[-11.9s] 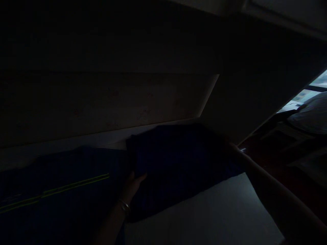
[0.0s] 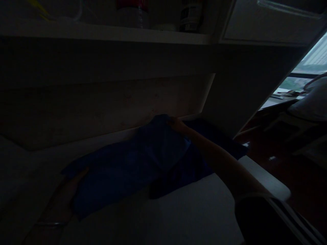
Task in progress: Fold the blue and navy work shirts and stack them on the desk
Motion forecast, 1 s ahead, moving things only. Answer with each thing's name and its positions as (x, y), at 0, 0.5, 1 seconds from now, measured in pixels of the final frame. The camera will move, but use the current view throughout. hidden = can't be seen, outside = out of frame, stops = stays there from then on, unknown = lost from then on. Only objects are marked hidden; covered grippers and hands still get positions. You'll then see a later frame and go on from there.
blue work shirt with thin yellow stripes: (128, 167) (189, 160) (187, 160)

